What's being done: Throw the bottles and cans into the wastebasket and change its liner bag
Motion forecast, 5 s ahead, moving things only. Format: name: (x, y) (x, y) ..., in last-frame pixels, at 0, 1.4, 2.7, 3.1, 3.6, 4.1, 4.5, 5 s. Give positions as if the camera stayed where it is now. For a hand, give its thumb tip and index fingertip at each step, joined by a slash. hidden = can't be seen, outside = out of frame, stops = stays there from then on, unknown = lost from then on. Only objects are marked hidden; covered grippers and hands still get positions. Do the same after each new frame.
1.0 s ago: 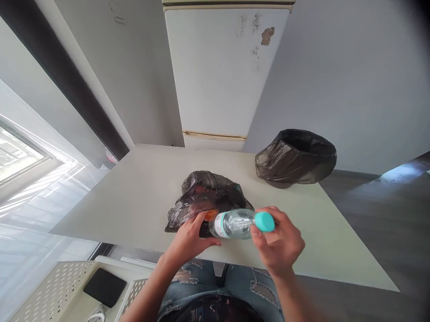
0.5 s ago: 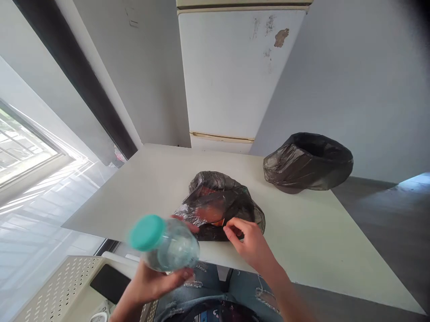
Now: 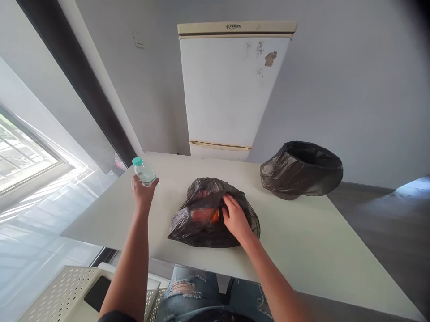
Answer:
clear plastic bottle with teal cap: hidden (251, 200) (147, 201) (125, 199) stops
orange soda can: (207, 216) (207, 216) (207, 216) (207, 216) (207, 216) (207, 216) (215, 220) (219, 230)
black plastic bag: (214, 213) (227, 215) (228, 215) (228, 215) (225, 214) (228, 209) (230, 206) (224, 210)
left hand: (158, 180)/(143, 174) (204, 200)/(204, 190) (163, 209)/(148, 201) (143, 200)/(125, 199) (142, 202)/(110, 198) (201, 222)/(197, 206) (193, 215)/(197, 210) (214, 247)/(216, 216)
right hand: (227, 207)/(219, 197) (244, 199)/(248, 193) (251, 227)/(250, 234) (250, 227)/(248, 229) (235, 215)/(234, 210) (217, 222)/(212, 211) (222, 228)/(222, 210) (213, 237)/(220, 216)

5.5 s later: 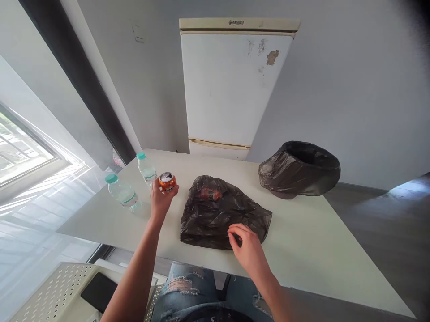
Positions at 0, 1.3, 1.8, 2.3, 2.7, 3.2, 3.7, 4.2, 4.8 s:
orange soda can: (210, 194) hidden (218, 202) (236, 218) (228, 218) (163, 203) (157, 203) stops
black plastic bag: (222, 213) (224, 220) (229, 223) (222, 227) (227, 231) (227, 231) (227, 231) (226, 238) (227, 257)
left hand: (176, 186)/(165, 177) (200, 202)/(203, 203) (192, 199)/(193, 202) (193, 204)/(195, 195) (228, 233)/(226, 206) (171, 206)/(156, 197) (164, 207)/(142, 202) (178, 236)/(185, 228) (198, 230)/(206, 220)
right hand: (232, 232)/(226, 236) (217, 203)/(225, 177) (221, 205)/(223, 184) (246, 213)/(245, 200) (224, 218)/(227, 202) (257, 231)/(254, 215) (274, 286)/(260, 264) (273, 258)/(266, 261) (234, 214)/(236, 213)

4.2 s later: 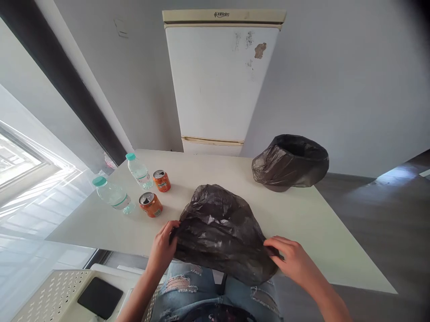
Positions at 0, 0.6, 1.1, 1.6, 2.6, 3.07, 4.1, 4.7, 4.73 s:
black plastic bag: (222, 234) (223, 253) (224, 247) (233, 230) (262, 221) (212, 218) (245, 222) stops
left hand: (173, 236)/(180, 228) (194, 228)/(201, 218) (181, 227)/(192, 219) (187, 231)/(190, 213) (192, 226)/(194, 208) (239, 238)/(241, 243) (189, 220)/(192, 217) (237, 226)/(242, 222) (238, 227)/(244, 222)
right hand: (268, 250)/(261, 254) (228, 211)/(231, 209) (256, 187)/(242, 181) (251, 170)/(252, 169) (324, 210)/(333, 215) (245, 249)/(251, 261) (301, 220)/(309, 223) (308, 221)/(287, 209) (301, 221)/(281, 209)

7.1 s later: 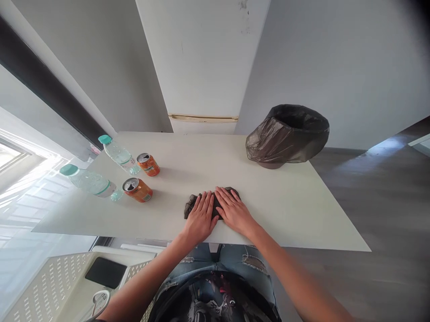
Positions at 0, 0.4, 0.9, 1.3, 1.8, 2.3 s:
black plastic bag: (214, 204) (217, 205) (223, 204) (218, 197) (219, 209) (216, 222)
left hand: (217, 216)/(215, 196) (205, 215)/(203, 195) (211, 203)/(213, 194) (210, 201)/(210, 201) (217, 204)/(214, 199) (216, 217)/(216, 201)
right hand: (218, 207)/(214, 192) (230, 203)/(229, 187) (245, 203)/(244, 194) (233, 195)/(240, 187) (221, 203)/(221, 201) (234, 218)/(218, 210)

